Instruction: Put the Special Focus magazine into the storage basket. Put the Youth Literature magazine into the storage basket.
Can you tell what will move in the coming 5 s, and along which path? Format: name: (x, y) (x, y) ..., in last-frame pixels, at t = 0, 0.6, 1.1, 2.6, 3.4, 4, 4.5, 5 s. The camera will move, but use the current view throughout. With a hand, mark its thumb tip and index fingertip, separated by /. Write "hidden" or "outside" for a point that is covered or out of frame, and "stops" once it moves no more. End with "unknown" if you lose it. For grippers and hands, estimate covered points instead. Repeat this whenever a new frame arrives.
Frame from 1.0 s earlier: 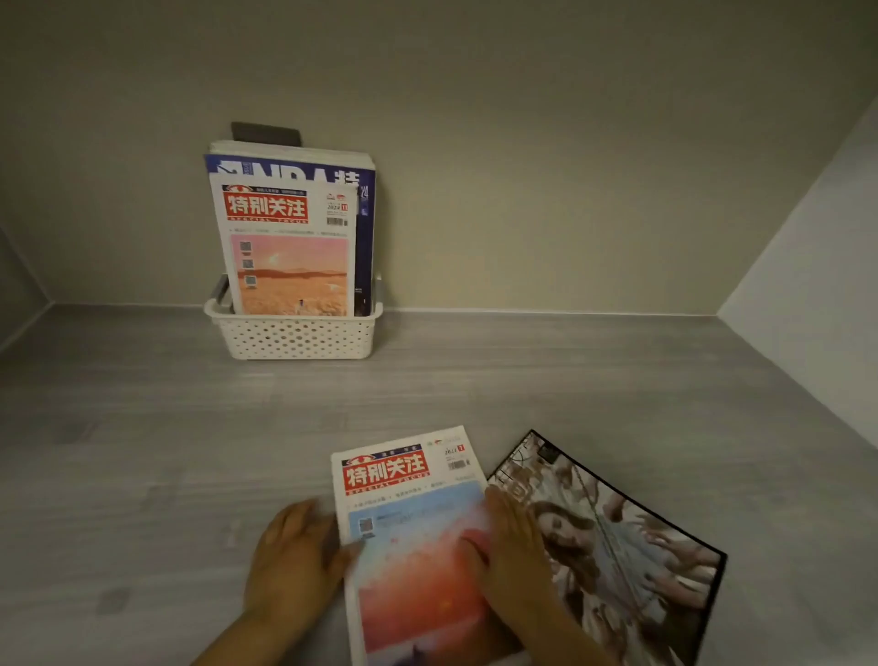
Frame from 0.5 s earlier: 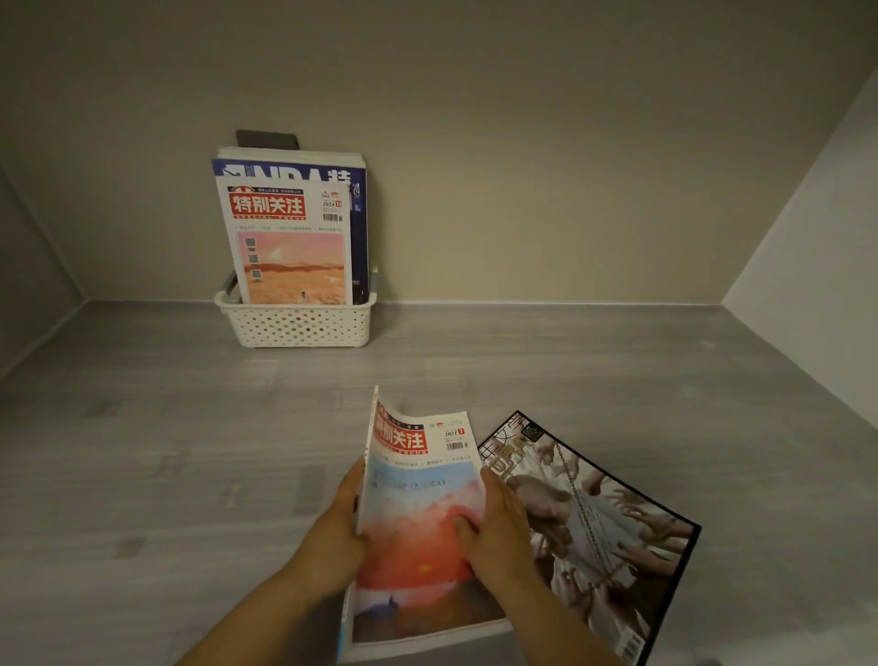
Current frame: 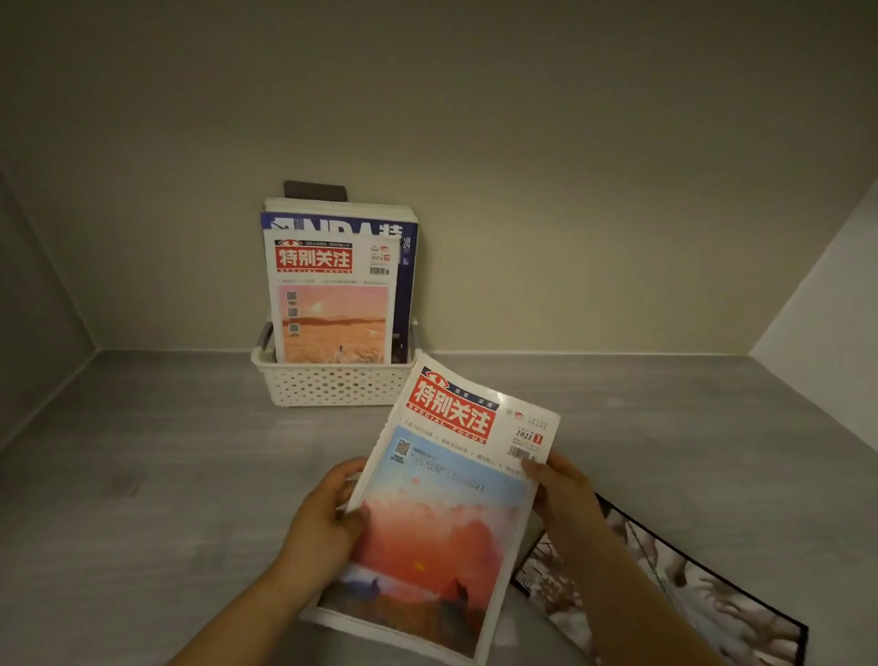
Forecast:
Special Focus magazine with blue and red cover: (436, 511) (330, 256) (342, 321) (321, 318) (321, 318) (321, 318) (321, 318) hidden
Youth Literature magazine with girl on cover: (672, 597) (672, 597) hidden (634, 641) (594, 608) (507, 449) (403, 295) (369, 339)
left hand: (365, 498)/(381, 463) (255, 252)/(261, 240) (282, 307)/(277, 308) (501, 541)/(511, 535) (585, 590)/(608, 585) (449, 400)/(465, 398) (255, 233)/(258, 209) (251, 275)/(261, 262)
right hand: (519, 467)/(509, 448) (386, 231)/(375, 214) (387, 293)/(377, 283) (698, 594)/(702, 581) (688, 613)/(706, 574) (585, 476)/(573, 469) (420, 301)/(411, 303) (367, 325)/(369, 328)

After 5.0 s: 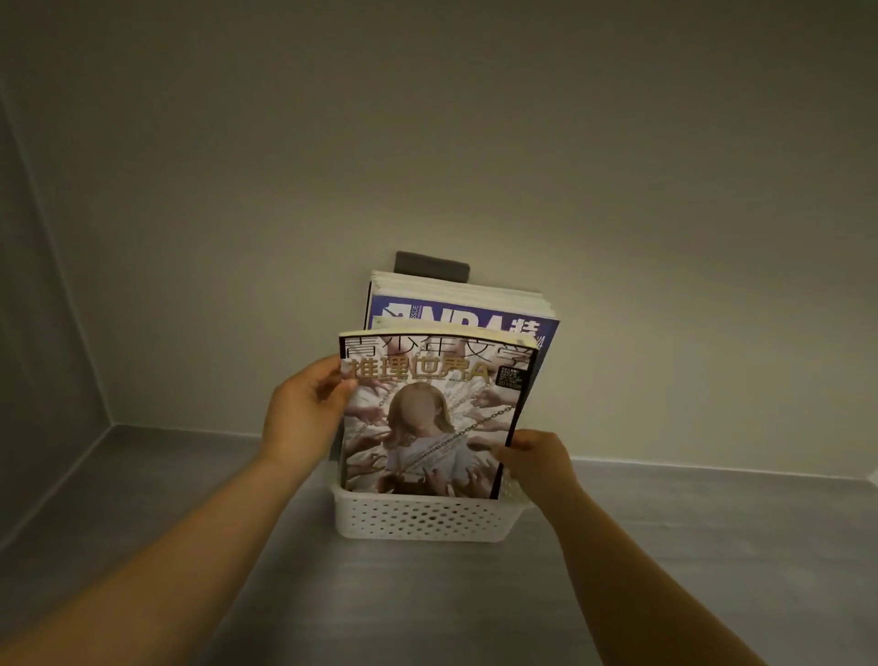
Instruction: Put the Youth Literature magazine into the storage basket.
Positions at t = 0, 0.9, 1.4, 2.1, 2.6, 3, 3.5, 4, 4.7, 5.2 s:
Youth Literature magazine with girl on cover: (429, 419) (435, 420) (417, 434) outside outside outside outside hidden hidden hidden
white perforated storage basket with magazines: (425, 515) (428, 512) (418, 539) outside outside outside outside hidden hidden hidden
left hand: (349, 377)/(369, 364) (375, 450)/(355, 452) (351, 475)/(331, 489) outside outside outside outside unknown
right hand: (480, 444)/(477, 444) (475, 443)/(499, 440) (457, 453)/(485, 441) (236, 635)/(276, 552) outside/(231, 596) outside outside unknown

